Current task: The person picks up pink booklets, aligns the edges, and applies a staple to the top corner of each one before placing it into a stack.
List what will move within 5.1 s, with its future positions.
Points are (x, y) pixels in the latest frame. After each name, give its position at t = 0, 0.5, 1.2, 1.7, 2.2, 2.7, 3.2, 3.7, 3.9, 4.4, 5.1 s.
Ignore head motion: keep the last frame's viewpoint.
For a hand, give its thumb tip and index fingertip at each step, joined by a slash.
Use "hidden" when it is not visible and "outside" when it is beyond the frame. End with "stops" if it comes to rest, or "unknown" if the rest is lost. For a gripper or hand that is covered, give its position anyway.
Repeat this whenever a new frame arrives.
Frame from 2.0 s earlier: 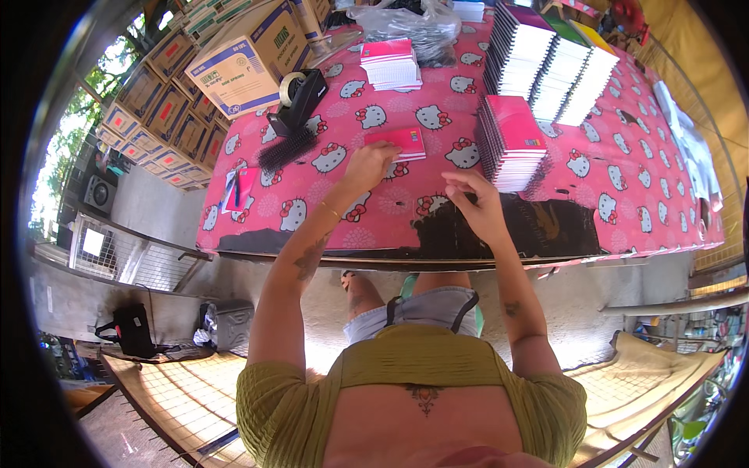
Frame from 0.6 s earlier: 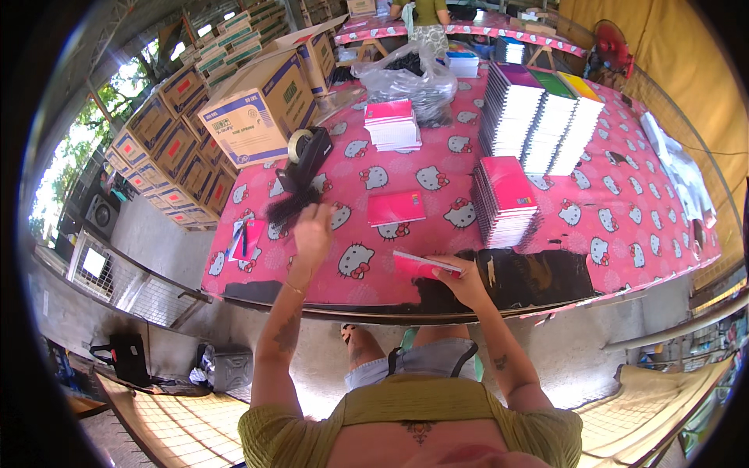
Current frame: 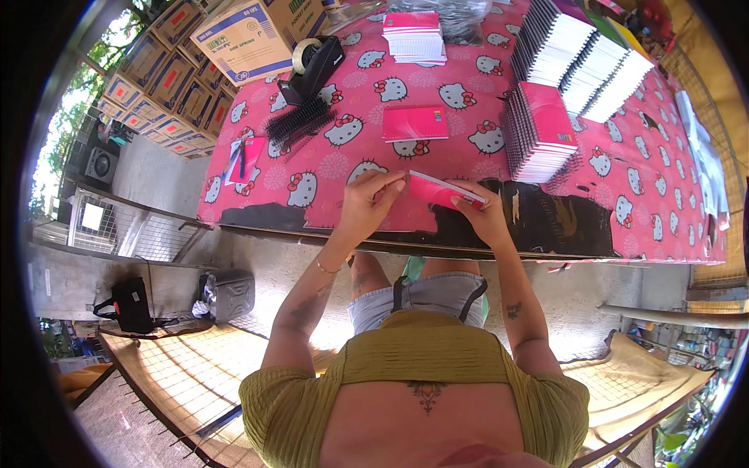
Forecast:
pink notebook: (445, 193) (442, 189) (440, 192) (440, 192) (451, 189) (443, 194) (445, 195) (441, 194) (446, 195) (451, 199) (562, 89)
black spiral coil: (392, 174) (391, 167) (398, 174) (415, 175) (445, 167) (444, 180) (445, 189) (435, 186) (442, 189) hidden hidden
left hand: (400, 181)/(402, 170) (397, 163)/(396, 170) (407, 183)/(411, 167) (416, 184)/(415, 167) (438, 206)/(427, 158) (454, 208)/(440, 155) (458, 220)/(449, 169) (465, 229)/(460, 179) (459, 210)/(459, 178) (456, 195)/(455, 189) (541, 85)/(543, 59)
right hand: (454, 196)/(450, 181) (452, 198)/(448, 183) (452, 199)/(448, 185) (452, 197)/(448, 183) (457, 194)/(454, 177) (449, 197)/(445, 181) (444, 204)/(441, 186) (447, 201)/(445, 188) (446, 200)/(444, 186) (478, 201)/(479, 193) (576, 100)/(575, 83)

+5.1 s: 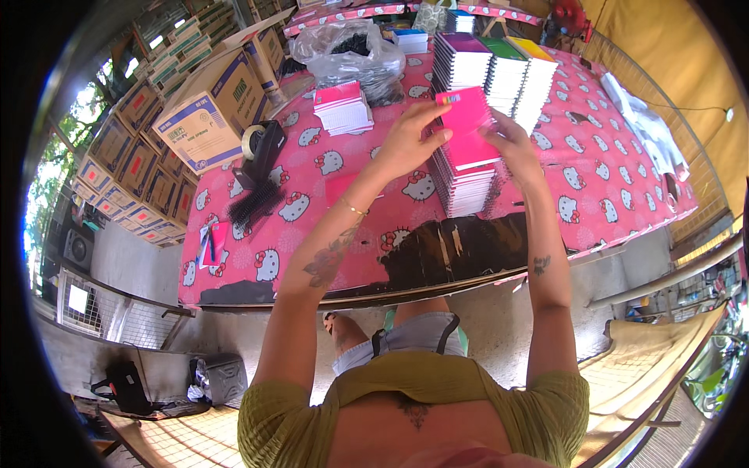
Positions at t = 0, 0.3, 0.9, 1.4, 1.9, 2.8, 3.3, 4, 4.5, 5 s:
pink notebook: (469, 126) (463, 147) stops
pink notebook: (348, 186) (361, 189) (394, 238) (385, 242) (384, 241) (382, 246) (384, 250) (372, 252) (376, 252) (387, 250)
black spiral coil: hidden hidden hidden (319, 234) (332, 236) (358, 228) (370, 237) (364, 239) (368, 241) (393, 237)
left hand: (445, 131)/(444, 107) (377, 184)/(375, 168) (331, 205)/(332, 198) (326, 232)/(326, 221) (342, 240)/(341, 230) (373, 243)/(345, 206) (382, 253)/(360, 213) (407, 277)/(387, 235) (403, 269)/(391, 236) (395, 246)/(393, 236)
right hand: (482, 132)/(481, 117) (477, 149)/(491, 131) (408, 239)/(409, 223) (397, 243)/(392, 232) (396, 243)/(391, 234) (390, 242)/(387, 232) (389, 246)/(383, 233) (388, 252)/(383, 238) (386, 254)/(383, 240) (412, 246)/(409, 239)

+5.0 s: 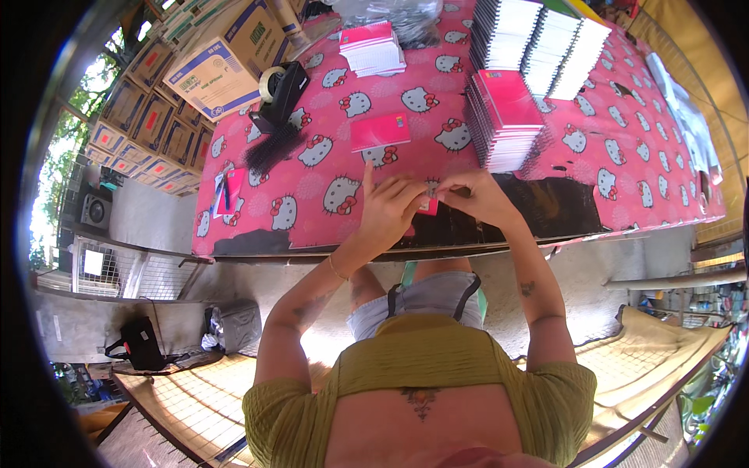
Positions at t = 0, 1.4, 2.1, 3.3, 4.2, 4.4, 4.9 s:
pink notebook: (415, 202) (514, 97) stops
pink notebook: (380, 131) (380, 131) (415, 223) (412, 182) (412, 185) (410, 185) (413, 190)
black spiral coil: hidden hidden hidden (333, 178) (361, 175) (366, 175) (386, 168)
left hand: (424, 198)/(422, 186) (501, 92)/(478, 78) (417, 247)/(412, 197) (350, 171)/(345, 155) (375, 179)/(372, 172) (378, 175)/(376, 167) (400, 200)/(378, 164)
right hand: (443, 199)/(440, 191) (509, 80)/(502, 66) (434, 252)/(416, 230) (417, 184)/(414, 172) (417, 190)/(414, 176) stops

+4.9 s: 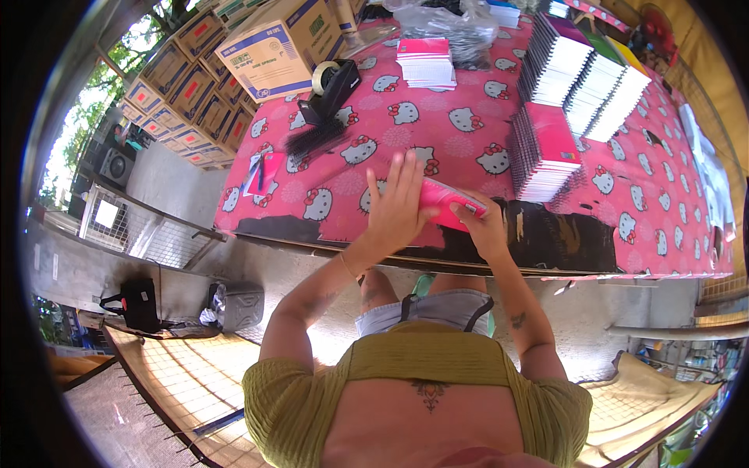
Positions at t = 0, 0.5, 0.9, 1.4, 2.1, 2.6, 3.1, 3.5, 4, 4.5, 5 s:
pink notebook: (448, 205) (448, 213) (448, 205) (440, 204) (450, 210) (463, 213) (575, 115) (554, 131) stops
black spiral coil: (427, 179) (434, 187) (443, 188) (437, 188) (460, 201) (468, 199) hidden hidden hidden hidden hidden
left hand: (436, 212)/(420, 174) (450, 210)/(429, 157) (456, 246)/(445, 192) (465, 239)/(454, 187) (461, 208)/(463, 198) (460, 203)/(465, 192) (564, 99)/(565, 81) (487, 82)/(476, 69) (403, 49)/(389, 53) (400, 53)/(397, 56) (391, 54)/(389, 57)
right hand: (453, 206)/(452, 193) (452, 212)/(450, 197) (452, 211)/(448, 195) (450, 209)/(447, 195) (475, 212)/(472, 198) (490, 199)/(493, 192) (588, 112)/(583, 96) (579, 137)/(589, 117) (437, 73)/(461, 65) (433, 86)/(445, 67) (418, 84)/(433, 68)

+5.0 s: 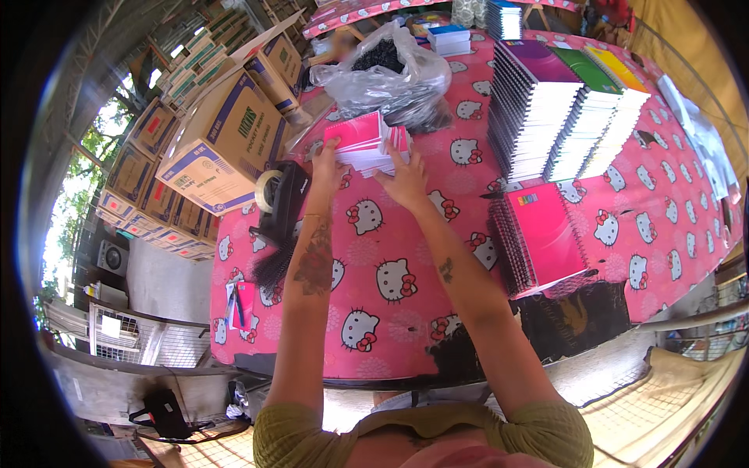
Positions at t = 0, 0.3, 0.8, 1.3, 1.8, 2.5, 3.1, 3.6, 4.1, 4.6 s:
pink notebook: hidden hidden hidden hidden hidden (396, 249) (423, 324) (424, 322) (421, 327) (422, 337)
stack of pink booklets: (356, 138) (352, 138) (349, 144) (352, 175) (384, 260) (390, 278) stops
left hand: (335, 137)/(336, 137) (333, 138)/(332, 140) (331, 142)/(330, 144) (352, 170)/(348, 131) (381, 263)/(339, 219) (396, 271)/(397, 256) (332, 291)/(329, 287) (376, 334)/(374, 322) (379, 328)/(383, 315) (382, 340)/(381, 325)
right hand: (375, 169)/(387, 142) (381, 173)/(390, 144) (380, 172)/(389, 144) (419, 168)/(437, 126) (421, 251)/(413, 203) (426, 214)/(440, 191) (438, 324)/(440, 300) (434, 324)/(427, 311) (432, 328)/(426, 314) (434, 339)/(426, 326)

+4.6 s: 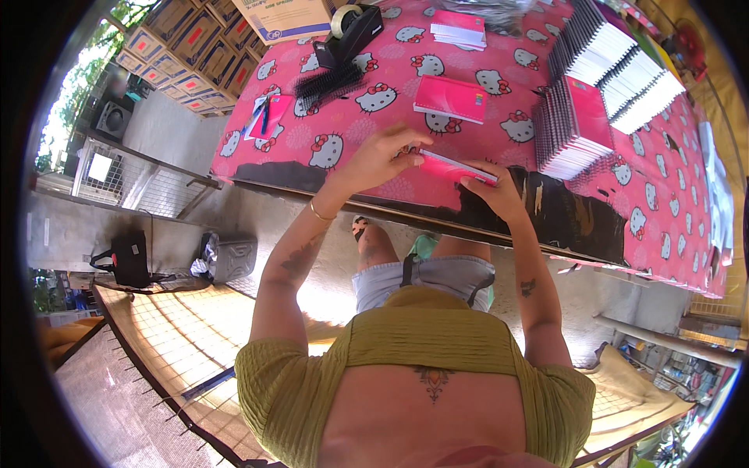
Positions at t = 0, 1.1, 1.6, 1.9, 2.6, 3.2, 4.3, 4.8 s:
pink notebook: (456, 170) (442, 187) (433, 190) (442, 190) (454, 195) (563, 125) (585, 103) (590, 112)
black spiral coil: (414, 147) (424, 165) (427, 174) (428, 173) (460, 185) (575, 135) hidden hidden
left hand: (421, 155)/(426, 141) (440, 211)/(421, 165) (444, 226)/(444, 183) (455, 222)/(455, 177) (456, 192)/(463, 179) (565, 132)/(560, 109) (586, 75)/(567, 71) (578, 60)/(559, 51)
right hand: (463, 180)/(459, 166) (451, 183)/(447, 168) (447, 192)/(442, 174) (448, 195)/(442, 172) (481, 192)/(480, 185) (540, 161)/(569, 122) (571, 109)/(583, 104) (598, 100)/(599, 95)

